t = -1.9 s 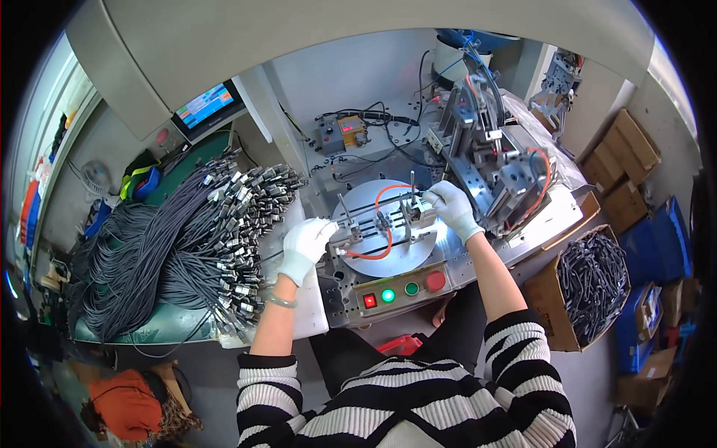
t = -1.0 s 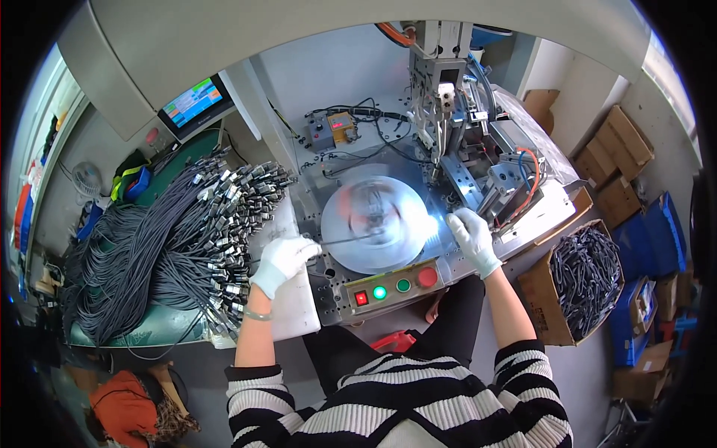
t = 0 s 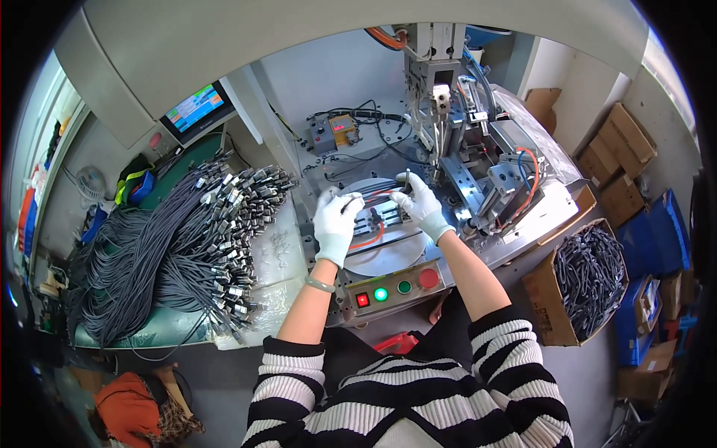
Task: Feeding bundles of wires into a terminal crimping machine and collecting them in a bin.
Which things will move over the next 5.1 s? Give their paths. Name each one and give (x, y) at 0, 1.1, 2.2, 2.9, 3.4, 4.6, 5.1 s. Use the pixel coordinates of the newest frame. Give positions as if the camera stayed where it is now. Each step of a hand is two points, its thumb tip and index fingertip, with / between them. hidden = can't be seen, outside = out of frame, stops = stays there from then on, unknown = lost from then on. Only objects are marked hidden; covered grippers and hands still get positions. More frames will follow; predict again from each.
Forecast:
black cable with metal plugs: (374, 188) (341, 161) hidden hidden hidden hidden hidden
black cable with metal plugs: hidden hidden (349, 210) (367, 228) (383, 197) hidden hidden
left hand: (356, 203)/(356, 199) (259, 273)/(262, 262) (314, 233)/(318, 230) (309, 254)/(312, 253) (367, 201)/(367, 194) (236, 327)/(195, 292) (260, 281)/(213, 239)
right hand: (392, 196)/(399, 179) (265, 281)/(264, 273) (415, 197)/(425, 201) (454, 233)/(460, 235) (423, 213)/(425, 193) (372, 256)/(374, 243) (267, 261)/(268, 253)

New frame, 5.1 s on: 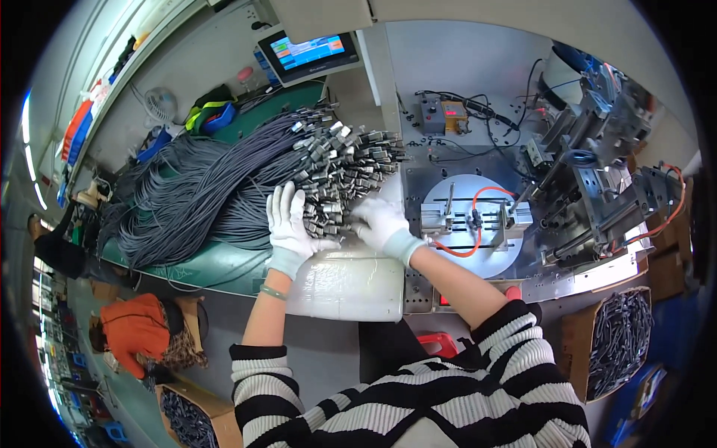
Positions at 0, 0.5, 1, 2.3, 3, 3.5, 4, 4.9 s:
black cable with metal plugs: hidden (375, 241) (461, 201) (477, 201) (481, 191) (472, 193) (490, 147) hidden
left hand: (341, 247)/(303, 190) (381, 261)/(369, 215) (423, 204)/(419, 202) (436, 206)/(437, 199) (462, 196)/(464, 193) (451, 206)/(451, 196) (353, 243)/(356, 229) (417, 215)/(409, 220)
right hand: (353, 228)/(355, 219) (400, 245)/(401, 241) (527, 205)/(527, 205) (530, 263)/(532, 261) (496, 201)/(502, 186) (483, 235)/(491, 223) (356, 258)/(360, 256) (520, 214)/(525, 220)

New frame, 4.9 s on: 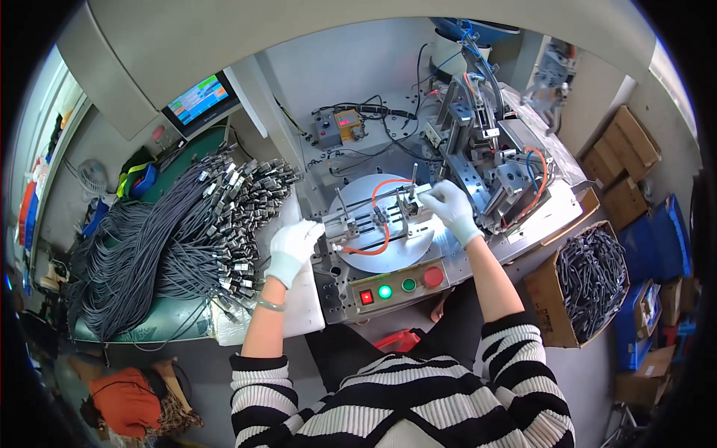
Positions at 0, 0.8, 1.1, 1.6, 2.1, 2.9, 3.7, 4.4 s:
black cable with metal plugs: (356, 209) (372, 218) (380, 192) (381, 186) (385, 187) hidden hidden hidden
black cable with metal plugs: hidden hidden hidden hidden hidden (310, 265) (351, 221) (371, 229)
left hand: (319, 229)/(316, 236) (309, 247)/(308, 250) (359, 203)/(357, 200) (358, 200)/(356, 193) (354, 210)/(353, 204) (293, 268)/(290, 257) (312, 243)/(311, 246) (310, 249)/(310, 251)
right hand: (423, 198)/(432, 202) (458, 237)/(461, 242) (428, 221)/(429, 200) (396, 188)/(402, 177) (408, 192)/(409, 178) (343, 266)/(345, 259) (429, 200)/(432, 202) (457, 220)/(457, 223)

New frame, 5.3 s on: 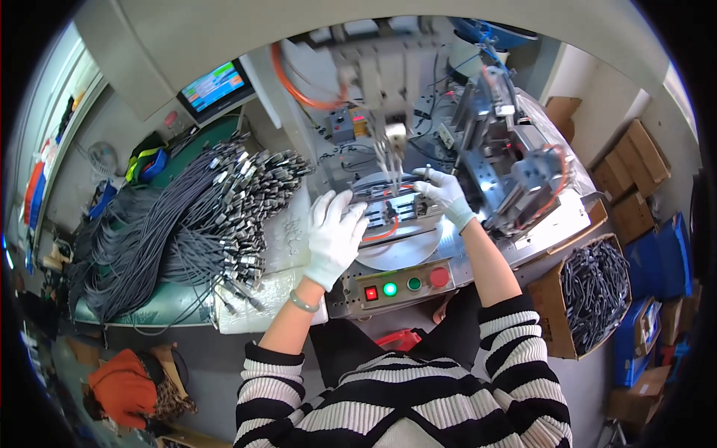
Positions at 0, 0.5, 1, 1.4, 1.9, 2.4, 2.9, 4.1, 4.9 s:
black cable with metal plugs: hidden hidden hidden (347, 234) (370, 199) (366, 204) (384, 217) (391, 181) (360, 147)
left hand: (364, 221)/(361, 209) (334, 238)/(329, 225) (259, 271)/(254, 257) (322, 245)/(319, 233) (336, 211)/(336, 216) (316, 224)/(313, 231) (315, 241)/(314, 243) (366, 195)/(369, 188) (263, 255)/(264, 237)
right hand: (417, 188)/(413, 175) (430, 190)/(433, 179) (269, 259)/(273, 247) (410, 220)/(414, 218) (431, 191)/(434, 191) (444, 197)/(450, 199) (464, 219)/(466, 224) (417, 187)/(415, 173) (277, 276)/(278, 267)

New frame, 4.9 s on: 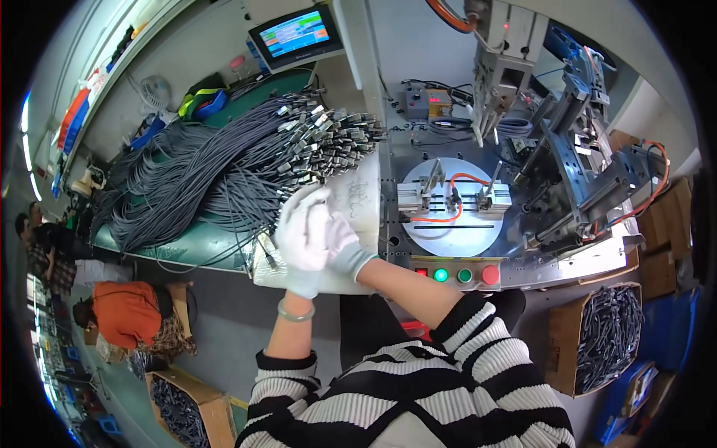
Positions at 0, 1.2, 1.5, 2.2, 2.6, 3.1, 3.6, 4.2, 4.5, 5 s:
black cable with metal plugs: hidden (441, 213) (440, 211) (469, 175) (463, 170) (465, 171) (450, 127) hidden hidden hidden
black cable with metal plugs: hidden hidden hidden hidden hidden hidden hidden (440, 184) (437, 183) (426, 206)
left hand: (325, 213)/(331, 195) (399, 225)/(398, 226) (382, 215)/(382, 217) (444, 171)/(443, 159) (434, 179)/(435, 171) (425, 184)/(426, 175) (306, 226)/(307, 210) (412, 193)/(408, 190) (412, 191)/(408, 188) (392, 207)/(392, 211)
right hand: (325, 239)/(327, 230) (505, 221)/(510, 227) (513, 229)/(517, 234) (486, 192)/(491, 172) (478, 183)/(481, 169) (488, 191)/(496, 180) (307, 225)/(312, 232) (494, 196)/(492, 195) (493, 188)/(492, 188) (513, 228)/(515, 234)

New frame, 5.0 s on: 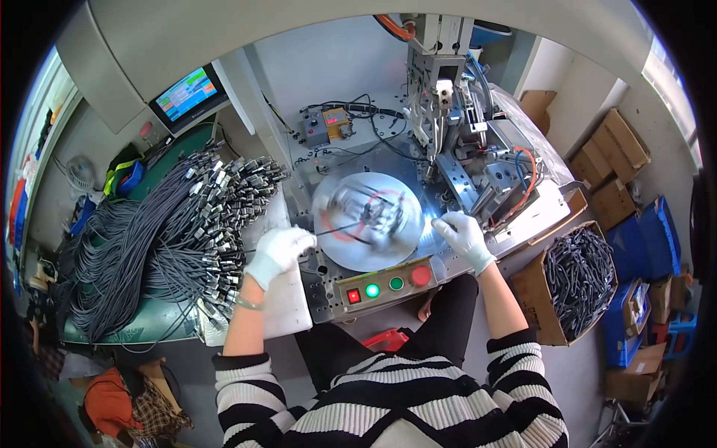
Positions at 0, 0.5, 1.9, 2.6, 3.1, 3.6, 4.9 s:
black cable with metal plugs: (345, 227) (358, 205) (367, 184) hidden hidden hidden hidden
black cable with metal plugs: hidden hidden hidden (244, 264) (352, 200) (357, 223) (370, 187)
left hand: (311, 239)/(314, 241) (298, 235)/(299, 233) (352, 229)/(347, 234) (244, 274)/(240, 258) (328, 216)/(325, 219) (319, 250)/(320, 254) (346, 197)/(345, 187)
right hand: (436, 223)/(442, 226) (441, 230)/(445, 232) (401, 191)/(409, 167) (253, 266)/(254, 258) (417, 188)/(424, 190) (428, 206)/(433, 212) (388, 191)/(392, 176)

